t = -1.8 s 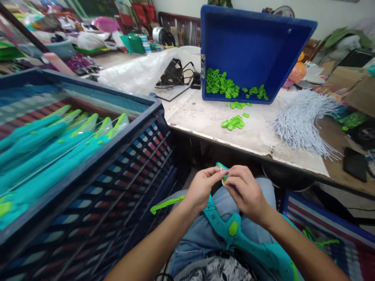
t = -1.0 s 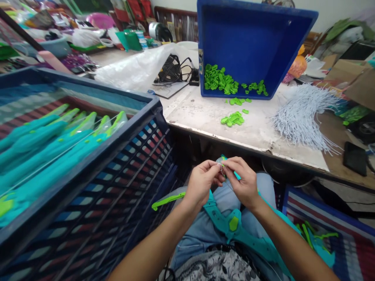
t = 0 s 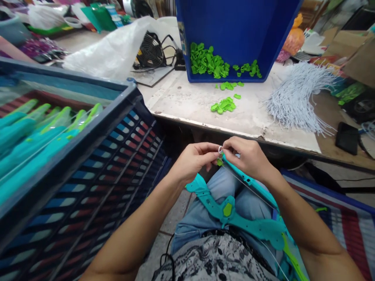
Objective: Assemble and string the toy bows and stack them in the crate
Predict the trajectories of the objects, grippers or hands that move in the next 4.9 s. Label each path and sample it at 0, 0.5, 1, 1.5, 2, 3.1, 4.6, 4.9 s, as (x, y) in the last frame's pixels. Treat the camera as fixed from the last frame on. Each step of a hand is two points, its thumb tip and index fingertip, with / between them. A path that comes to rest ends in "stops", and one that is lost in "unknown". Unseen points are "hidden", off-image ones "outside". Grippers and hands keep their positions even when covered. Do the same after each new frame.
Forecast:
teal and green toy bow: (258, 190) (260, 185) (248, 170) (258, 166) (264, 170) (262, 169) (260, 166) (260, 166)
left hand: (225, 154)/(224, 151) (230, 153)/(228, 158) (237, 155)/(238, 149) (252, 138)/(241, 145) (218, 127)/(218, 138) (220, 132)/(215, 142) (213, 131)/(208, 142) (204, 133)/(201, 134)
right hand: (224, 150)/(223, 154) (238, 148)/(236, 150) (243, 169)/(239, 162) (219, 165)/(222, 155) (224, 167)/(226, 153) (223, 169)/(226, 155) (226, 172)/(221, 151) (222, 173)/(220, 151)

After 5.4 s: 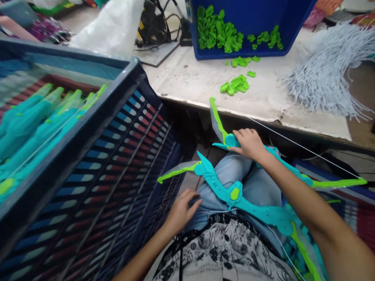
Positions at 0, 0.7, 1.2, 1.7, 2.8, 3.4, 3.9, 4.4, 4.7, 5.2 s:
teal and green toy bow: (272, 155) (266, 160) stops
teal and green toy bow: (235, 195) (234, 197) (235, 198) (233, 199) (232, 198) (239, 206) (238, 205) (237, 208) (223, 214) (225, 215)
left hand: (199, 198)/(200, 197) (194, 215)/(192, 215) (190, 215)/(191, 217) (184, 210)/(183, 213) (184, 207)/(189, 205) (172, 153)/(176, 158) (173, 153)/(177, 157) (176, 148)/(176, 143) (182, 160)/(183, 157) (185, 164)/(187, 161)
right hand: (229, 149)/(233, 134) (217, 178)/(216, 174) (219, 181)/(219, 176) (189, 202)/(189, 198) (206, 179)/(202, 163) (213, 186)/(208, 173) (212, 186)/(207, 173) (214, 189)/(207, 175) (202, 166)/(195, 156) (191, 160)/(192, 165)

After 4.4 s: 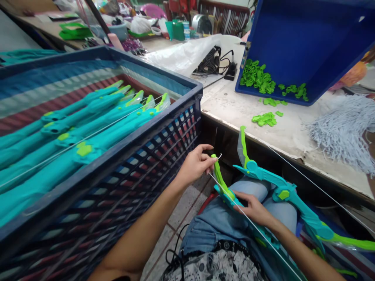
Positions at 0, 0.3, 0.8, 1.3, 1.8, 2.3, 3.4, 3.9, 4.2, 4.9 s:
teal and green toy bow: (262, 233) (258, 231) (258, 234) (263, 237) (265, 244) (269, 241) (254, 233) (254, 234) (254, 235) (282, 235)
left hand: (219, 159)/(216, 155) (224, 170)/(222, 168) (224, 174)/(223, 173) (237, 196)/(242, 197) (230, 185)/(230, 186) (240, 184)/(233, 185) (235, 189)/(232, 195) (207, 208)/(212, 188) (243, 196)/(242, 191) (270, 193)/(258, 190)
right hand: (233, 207)/(226, 192) (233, 181)/(228, 170) (229, 173)/(228, 177) (250, 160)/(247, 165) (235, 191)/(232, 195) (237, 184)/(226, 177) (239, 179)/(238, 186) unknown

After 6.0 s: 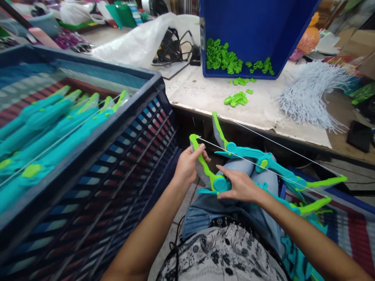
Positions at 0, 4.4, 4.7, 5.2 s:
teal and green toy bow: hidden (300, 250) (300, 250) (299, 242)
left hand: (208, 145)/(203, 149) (303, 176)/(306, 171) (299, 177)/(300, 173) (296, 175)/(295, 172)
right hand: (219, 198)/(216, 166) (292, 220)/(292, 223) (305, 231)/(308, 234) (300, 237)/(304, 241)

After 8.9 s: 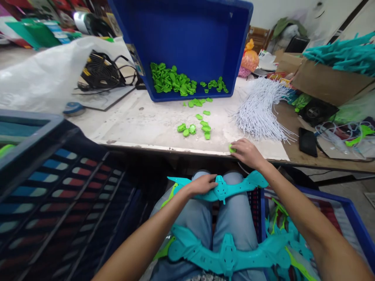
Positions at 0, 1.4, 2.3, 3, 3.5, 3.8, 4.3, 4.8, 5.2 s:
teal and green toy bow: (228, 256) (228, 256) (228, 256) (226, 240) (227, 243) (228, 246) (226, 247) (224, 249) (224, 243)
small green plastic cap: (232, 150) (222, 191) stops
small green plastic cap: hidden hidden (234, 140) (237, 142) (233, 213) (227, 239) (225, 241) (226, 240) (226, 237)
left hand: (219, 185)/(221, 183) (223, 184)/(221, 182) (228, 251)/(221, 247) (226, 237)/(217, 234) (230, 231)/(222, 231) (231, 231)/(224, 233) (229, 240)/(222, 233) (226, 239)/(224, 218) (217, 259)/(226, 226)
right hand: (231, 153)/(228, 151) (218, 177)/(216, 173) (238, 142)/(237, 142) (233, 144)/(230, 140) (236, 218)/(231, 206) (230, 249)/(224, 237) (226, 246)/(227, 221) (222, 191)/(219, 188) (208, 139)/(204, 139)

